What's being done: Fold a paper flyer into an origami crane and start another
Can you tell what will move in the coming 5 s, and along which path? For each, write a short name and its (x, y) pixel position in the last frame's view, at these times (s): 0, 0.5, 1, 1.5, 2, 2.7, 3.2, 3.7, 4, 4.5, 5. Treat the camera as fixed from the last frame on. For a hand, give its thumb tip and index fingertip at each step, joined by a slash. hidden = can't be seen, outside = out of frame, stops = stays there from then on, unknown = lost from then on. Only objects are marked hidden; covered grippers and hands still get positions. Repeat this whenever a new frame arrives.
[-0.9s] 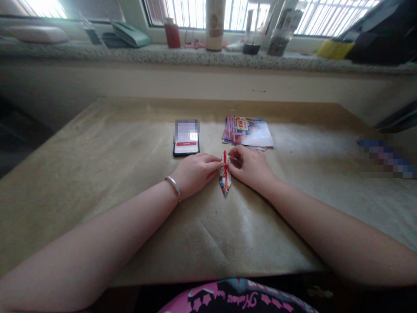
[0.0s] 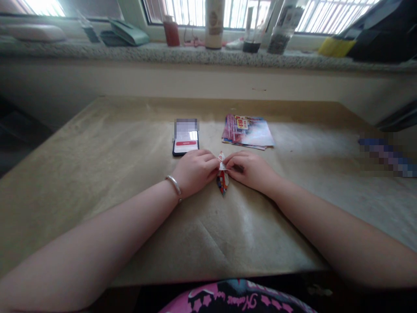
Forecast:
left hand: (219, 171)/(217, 171) (219, 169)/(217, 170) (219, 167)/(217, 169) (220, 165)/(214, 168) (216, 169)/(221, 165) (219, 169)/(224, 165) (218, 170)/(223, 166) (218, 170)/(224, 163) (219, 169)/(221, 162) (220, 172)/(226, 167) (221, 173)/(225, 168)
right hand: (230, 171)/(228, 174) (230, 172)/(228, 175) (226, 166)/(231, 171) (226, 162)/(230, 165) (225, 160)/(226, 161) (226, 160)/(224, 157) (228, 160)/(228, 158) (230, 159)/(231, 164) (227, 161)/(231, 166) stops

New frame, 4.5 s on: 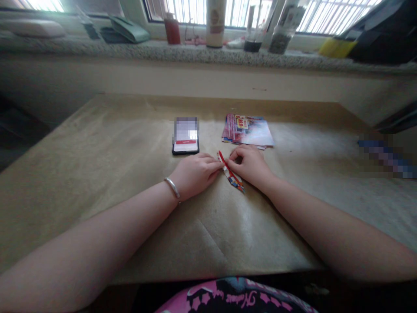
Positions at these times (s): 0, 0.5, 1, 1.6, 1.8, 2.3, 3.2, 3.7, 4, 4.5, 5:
left hand: (219, 171)/(226, 166) (220, 172)/(225, 167) (219, 172)/(224, 168) (221, 170)/(221, 169) (221, 170)/(221, 171) (218, 170)/(218, 170) (213, 176)/(222, 172) (214, 176)/(222, 172) (213, 176)/(223, 172) (213, 176)/(222, 173) (218, 172)/(218, 171)
right hand: (228, 161)/(231, 164) (227, 161)/(230, 163) (227, 160)/(229, 162) (224, 166)/(223, 165) (225, 166)/(224, 165) (229, 173)/(227, 176) (232, 174)/(228, 178) (235, 175)/(229, 178) (235, 172)/(228, 177) (230, 171)/(229, 169) (225, 172)/(227, 166)

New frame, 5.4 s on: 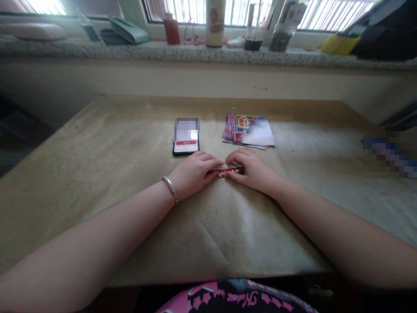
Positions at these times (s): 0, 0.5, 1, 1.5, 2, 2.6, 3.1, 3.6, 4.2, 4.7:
right hand: (227, 173)/(227, 167) (226, 174)/(228, 171) (227, 177)/(228, 172) (228, 170)/(228, 166) (231, 171)/(233, 174) (232, 169)/(230, 171) stops

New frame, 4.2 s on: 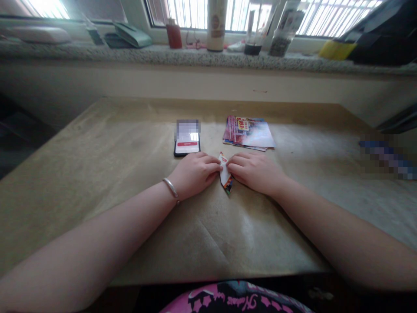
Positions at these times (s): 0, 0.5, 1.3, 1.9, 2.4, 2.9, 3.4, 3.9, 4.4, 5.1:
folded paper flyer origami: (225, 173) (226, 170) (225, 171) (224, 163) (224, 164) (225, 163) (225, 163) (225, 163) (224, 164) (224, 166)
right hand: (231, 173)/(231, 173) (233, 172)/(230, 172) (229, 174)/(232, 176) (229, 173)/(232, 174) (229, 172)/(230, 173) (227, 172)/(228, 172) (227, 165)/(231, 168) (227, 165)/(232, 166) (227, 165)/(231, 165) (226, 165)/(224, 165)

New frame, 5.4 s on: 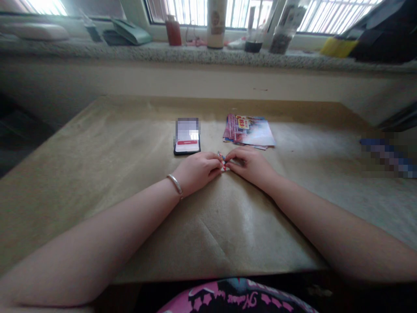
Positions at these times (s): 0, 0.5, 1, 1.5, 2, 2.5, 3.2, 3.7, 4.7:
folded paper flyer origami: (223, 163) (224, 162) (224, 163) (223, 164) (224, 164) (225, 171) stops
left hand: (222, 171)/(221, 170) (215, 176)/(228, 170) (215, 172)/(225, 172) (211, 174)/(225, 173) (214, 173)/(224, 173) (220, 174)/(224, 174) (221, 172)/(220, 171) (223, 169)/(220, 171) (217, 170)/(218, 172)
right hand: (228, 165)/(226, 164) (233, 170)/(229, 173) (236, 167)/(229, 174) (237, 168)/(227, 172) (233, 170)/(231, 173) (231, 171)/(230, 172) (228, 174)/(231, 173) (228, 169)/(231, 171) (231, 174)/(232, 175)

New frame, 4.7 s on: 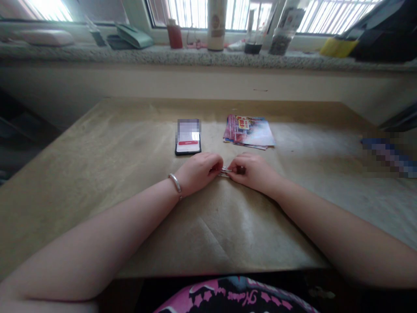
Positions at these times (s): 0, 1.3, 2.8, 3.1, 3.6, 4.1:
left hand: (217, 170)/(218, 172) (219, 169)/(217, 170) (221, 172)/(217, 175) (222, 171)/(219, 173) (220, 175)/(222, 177) (221, 177)/(220, 175)

